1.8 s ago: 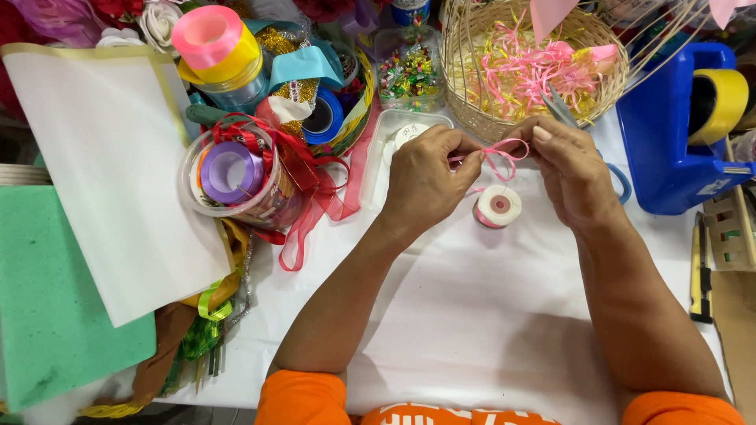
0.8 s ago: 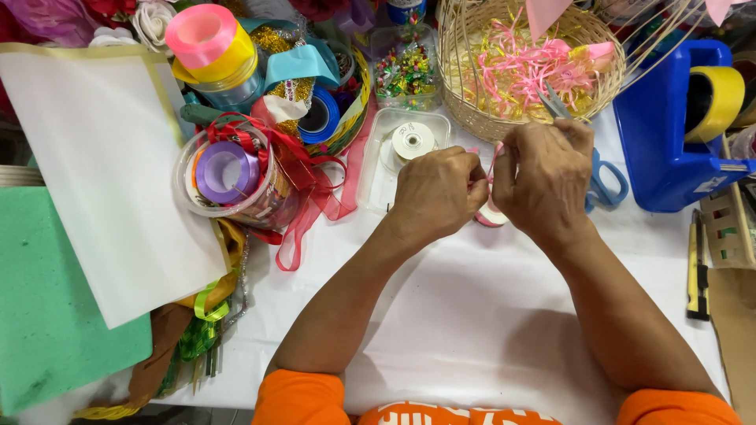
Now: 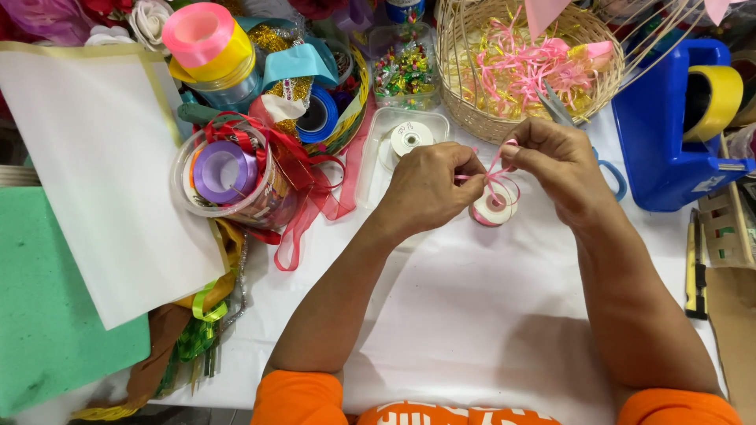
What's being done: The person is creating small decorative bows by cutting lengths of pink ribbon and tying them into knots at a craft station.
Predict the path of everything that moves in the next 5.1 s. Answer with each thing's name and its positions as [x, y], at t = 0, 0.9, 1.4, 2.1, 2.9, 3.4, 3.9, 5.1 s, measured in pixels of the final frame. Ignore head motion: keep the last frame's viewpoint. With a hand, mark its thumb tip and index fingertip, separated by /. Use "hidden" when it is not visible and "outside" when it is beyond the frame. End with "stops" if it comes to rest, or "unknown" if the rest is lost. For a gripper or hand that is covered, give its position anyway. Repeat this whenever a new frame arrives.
small pink ribbon bow: [491, 176] [485, 144] [484, 140] [490, 166] [494, 149] [492, 147] [489, 140] [466, 140]
left hand: [476, 179]/[469, 186] [498, 148]/[498, 110] [483, 139]/[487, 130] [498, 174]/[490, 178] [495, 149]/[497, 156] [489, 139]/[494, 128] [486, 137]/[490, 128] [474, 126]/[476, 127]
right hand: [503, 151]/[505, 155] [544, 132]/[523, 140] [525, 138]/[513, 140] [513, 135]/[498, 141] [519, 148]/[520, 165] [518, 147]/[512, 156] [530, 139]/[518, 159] [471, 175]/[478, 182]

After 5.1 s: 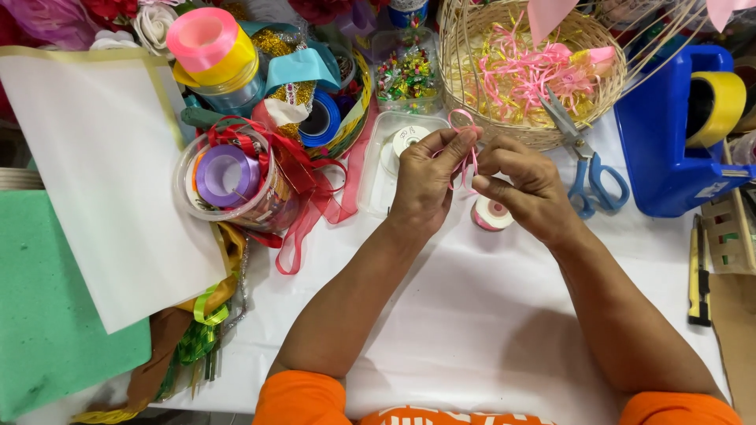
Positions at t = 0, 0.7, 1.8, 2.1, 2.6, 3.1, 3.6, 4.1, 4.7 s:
small pink ribbon bow: [469, 144] [470, 152] [473, 139] [474, 138] [468, 134] [475, 134] [487, 137] [492, 146] [476, 216]
left hand: [477, 130]/[479, 132] [479, 137]/[481, 134] [475, 127]/[474, 137] [473, 134]/[471, 142] [464, 122]/[464, 131] [473, 125]/[475, 128] [487, 132]/[486, 126] [481, 137]/[493, 146] [466, 226]/[476, 202]
right hand: [474, 179]/[481, 186] [501, 151]/[498, 167] [497, 171]/[494, 175] [513, 151]/[504, 156] [501, 145]/[514, 135] [527, 141]/[516, 121] [508, 150]/[508, 133] [518, 153]/[512, 142] [502, 213]/[495, 206]

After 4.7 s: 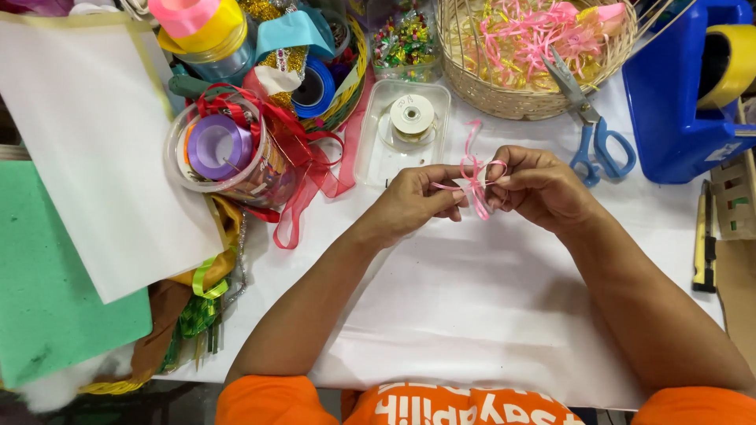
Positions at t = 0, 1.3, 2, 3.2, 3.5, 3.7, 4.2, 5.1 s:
small pink ribbon bow: [475, 185] [473, 199] [473, 193] [480, 211] [486, 195] [487, 187] [489, 181] [471, 171]
left hand: [464, 196]/[475, 171] [456, 204]/[466, 201] [465, 186]/[466, 182] [461, 196]/[450, 211] [455, 186]/[445, 202] [454, 177]/[448, 193] [456, 155]/[466, 151] [474, 170]/[471, 176]
right hand: [502, 181]/[494, 175] [496, 190]/[486, 187] [497, 178]/[490, 193] [499, 186]/[515, 207] [513, 170]/[522, 192] [524, 162]/[528, 185] [531, 156]/[527, 173] [516, 158]/[505, 147]

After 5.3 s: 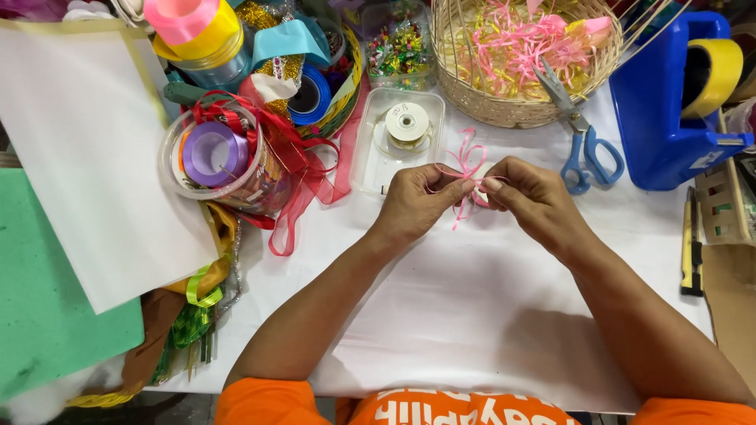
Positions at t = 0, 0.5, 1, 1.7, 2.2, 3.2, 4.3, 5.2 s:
small pink ribbon bow: [469, 184] [496, 121] hidden hidden hidden hidden hidden hidden
white spool of thin pink ribbon: [487, 190] [487, 190] [487, 190] [521, 168] [502, 168] [462, 105] [522, 88] [503, 163]
left hand: [474, 182]/[471, 185] [442, 154]/[444, 140] [421, 143]/[420, 124] [484, 189]/[514, 136] [473, 123]/[492, 113] [429, 96]/[450, 79] [488, 72]/[512, 57] [471, 124]/[474, 135]
right hand: [488, 182]/[483, 190] [517, 117]/[516, 126] [499, 141]/[500, 123] [533, 182]/[513, 156] [493, 179]/[485, 112] [445, 260]/[445, 206] outside/[270, 411] [487, 179]/[508, 134]

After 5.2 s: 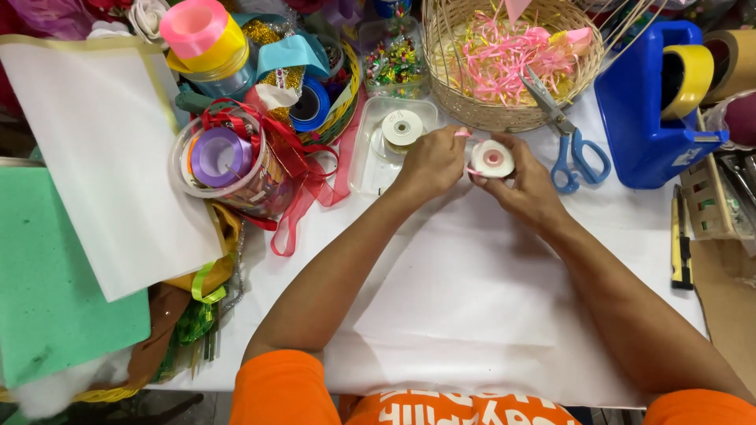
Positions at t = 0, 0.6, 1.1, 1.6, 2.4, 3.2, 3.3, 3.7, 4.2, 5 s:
white spool of thin pink ribbon: [491, 162] [506, 155] [521, 137] [513, 138] [488, 143] stops
left hand: [460, 126]/[465, 138] [419, 126]/[445, 130] [455, 166]/[474, 189] [293, 77]/[317, 74] [380, 86]/[407, 109] [427, 168]/[454, 129] [461, 176]/[472, 164] [473, 162]/[473, 160] [474, 191]/[474, 200] [453, 162]/[454, 166]
right hand: [477, 178]/[496, 135] [525, 165]/[499, 132] [525, 146]/[537, 124] [523, 165]/[517, 115] [492, 139]/[477, 106] [496, 131]/[483, 114] [490, 131]/[485, 121] [490, 142]/[484, 141] [492, 141]/[481, 142] [475, 148]/[475, 164]

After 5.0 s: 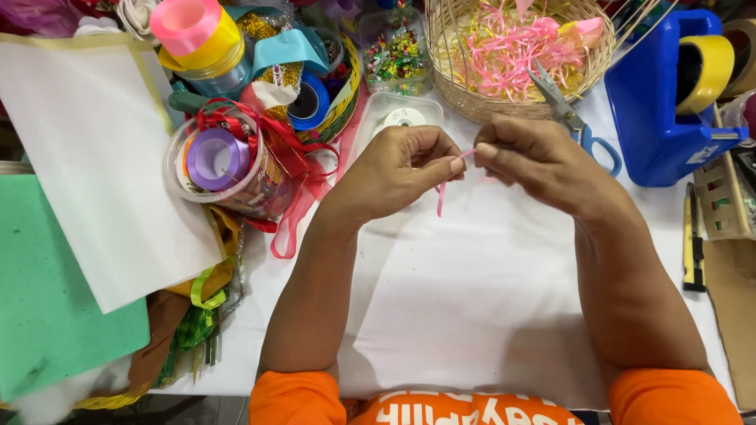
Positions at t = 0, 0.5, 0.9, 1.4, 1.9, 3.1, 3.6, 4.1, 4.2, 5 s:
white spool of thin pink ribbon: [494, 161] [485, 185] stops
left hand: [459, 166]/[460, 170] [462, 143]/[482, 147] [455, 139]/[473, 151] [406, 101]/[414, 59] [397, 99]/[392, 64] [430, 126]/[448, 81] [420, 107]/[418, 65] [477, 176]/[498, 150] [474, 179]/[498, 156] [470, 161]/[487, 121]
right hand: [482, 151]/[482, 167] [497, 148]/[509, 169] [507, 107]/[507, 129] [464, 142]/[462, 159] [456, 181]/[451, 189] [463, 142]/[451, 144] [453, 170]/[466, 180] [486, 124]/[485, 141] [488, 124]/[486, 139] [467, 154]/[461, 145]

